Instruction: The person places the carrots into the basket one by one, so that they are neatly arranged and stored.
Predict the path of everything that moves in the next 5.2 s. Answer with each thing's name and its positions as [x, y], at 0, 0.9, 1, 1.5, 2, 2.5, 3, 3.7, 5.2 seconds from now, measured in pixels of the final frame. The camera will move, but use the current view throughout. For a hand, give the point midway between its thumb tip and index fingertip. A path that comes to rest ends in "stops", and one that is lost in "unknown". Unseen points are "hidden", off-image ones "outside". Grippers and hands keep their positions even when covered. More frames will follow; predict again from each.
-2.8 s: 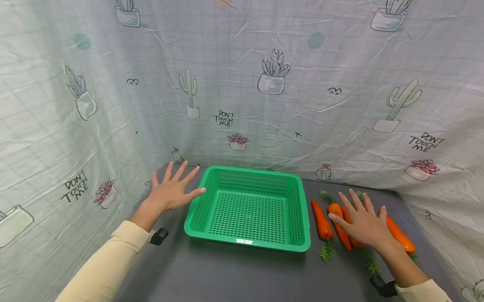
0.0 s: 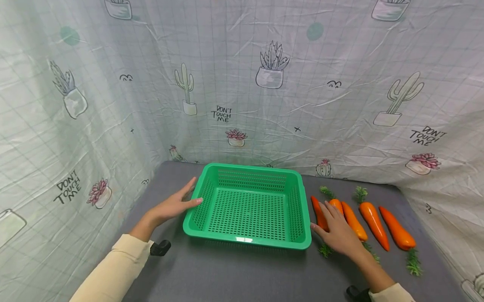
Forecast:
orange toy carrot with green leaves: [319, 215] [319, 215] [319, 215] [319, 215] [320, 212] [322, 210] [324, 206] [324, 200] [318, 192]
right hand: [314, 214] [315, 216] [315, 217] [316, 218] [321, 217] [324, 215] [326, 212] [326, 206] [320, 198]

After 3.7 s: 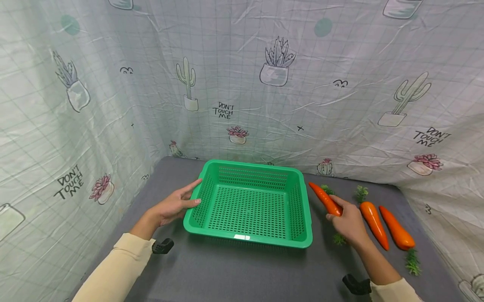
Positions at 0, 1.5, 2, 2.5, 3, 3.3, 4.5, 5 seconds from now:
orange toy carrot with green leaves: [325, 199] [320, 192] [316, 189] [309, 188] [301, 185] [297, 185] [283, 181] [276, 180]
right hand: [328, 206] [322, 197] [319, 196] [312, 193] [306, 191] [302, 190] [289, 186] [282, 185]

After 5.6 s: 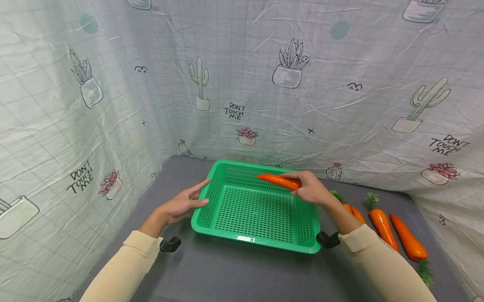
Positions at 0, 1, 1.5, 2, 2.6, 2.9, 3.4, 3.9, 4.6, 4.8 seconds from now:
orange toy carrot with green leaves: [280, 181] [269, 181] [265, 181] [262, 181] [259, 182] [258, 183] [256, 184] [256, 185] [254, 189] [254, 190]
right hand: [287, 186] [276, 185] [272, 185] [269, 186] [265, 187] [264, 187] [262, 189] [260, 190] [257, 193] [257, 194]

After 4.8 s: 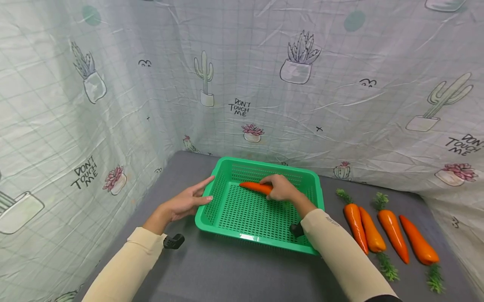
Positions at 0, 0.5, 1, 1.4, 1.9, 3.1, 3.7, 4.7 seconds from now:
orange toy carrot with green leaves: [355, 225] [355, 225] [355, 225] [355, 225] [355, 225] [355, 225] [355, 225] [366, 227]
right hand: [262, 192] [265, 188] [278, 178] [296, 176] [310, 176] [337, 193] [350, 209] [354, 216]

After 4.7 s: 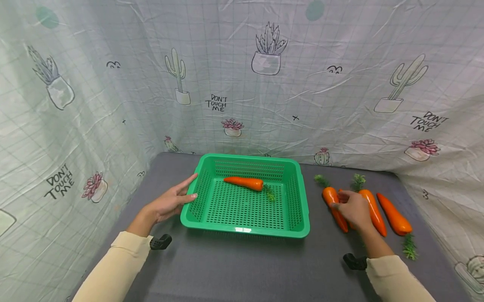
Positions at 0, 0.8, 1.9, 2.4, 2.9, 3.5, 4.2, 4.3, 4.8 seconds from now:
orange toy carrot with green leaves: [336, 208] [335, 207] [334, 203] [330, 199] [324, 195] [313, 193] [301, 191] [299, 190] [291, 190]
right hand: [333, 200] [329, 200] [328, 193] [325, 189] [321, 187] [313, 184] [303, 183] [301, 183] [293, 183]

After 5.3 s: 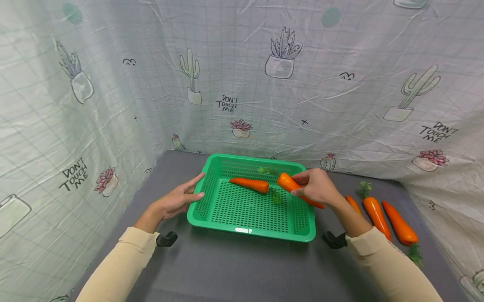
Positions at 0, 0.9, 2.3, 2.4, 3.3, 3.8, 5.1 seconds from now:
orange toy carrot with green leaves: [299, 190] [279, 188] [253, 189] [253, 189] [249, 191] [249, 191] [253, 196]
right hand: [291, 186] [270, 186] [245, 188] [245, 189] [241, 190] [241, 190] [256, 177]

